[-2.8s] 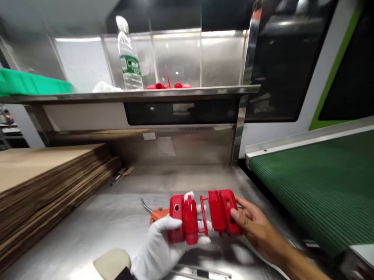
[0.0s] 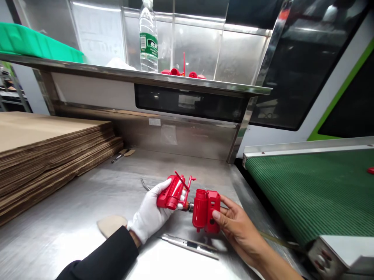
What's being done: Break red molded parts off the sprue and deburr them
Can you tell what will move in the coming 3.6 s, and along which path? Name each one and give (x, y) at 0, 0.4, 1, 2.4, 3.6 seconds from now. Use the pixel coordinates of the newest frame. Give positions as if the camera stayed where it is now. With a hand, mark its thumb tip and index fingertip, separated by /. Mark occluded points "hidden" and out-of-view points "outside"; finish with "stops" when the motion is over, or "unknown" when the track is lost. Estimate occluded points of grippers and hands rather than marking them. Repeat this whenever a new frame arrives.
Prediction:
red molded plastic part: (171, 192) (176, 195) (176, 195) (198, 209) (195, 209)
red molded plastic part: (206, 211) (202, 212) (205, 214) (218, 241) (218, 241)
red plastic sprue: (187, 189) (192, 188) (193, 187) (220, 203) (220, 219)
left hand: (173, 181)/(179, 183) (178, 185)/(184, 184) (178, 185)/(183, 184) (183, 191)/(210, 193) (197, 223)/(204, 199)
right hand: (214, 212)/(209, 196) (215, 206)/(205, 196) (217, 205)/(206, 202) (217, 210)/(215, 205) (213, 221)/(212, 210)

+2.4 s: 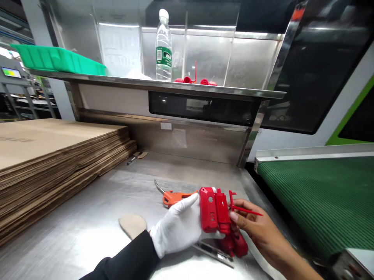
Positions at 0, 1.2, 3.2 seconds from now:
red molded plastic part: (214, 211) (211, 211) (213, 225)
red plastic sprue: (235, 207) (235, 222) hidden
left hand: (199, 193)/(225, 196) (215, 224)/(220, 201) (217, 240)/(221, 218)
right hand: (232, 213)/(229, 209) (228, 224)/(227, 213) outside

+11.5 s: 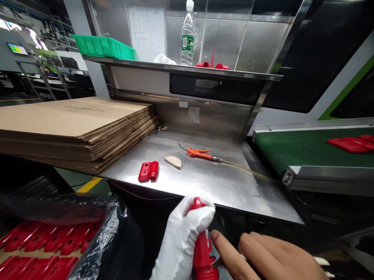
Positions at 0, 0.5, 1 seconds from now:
red molded plastic part: (202, 243) (207, 241) (196, 213)
left hand: (213, 207)/(210, 208) (218, 210)/(215, 209) (184, 187)/(195, 173)

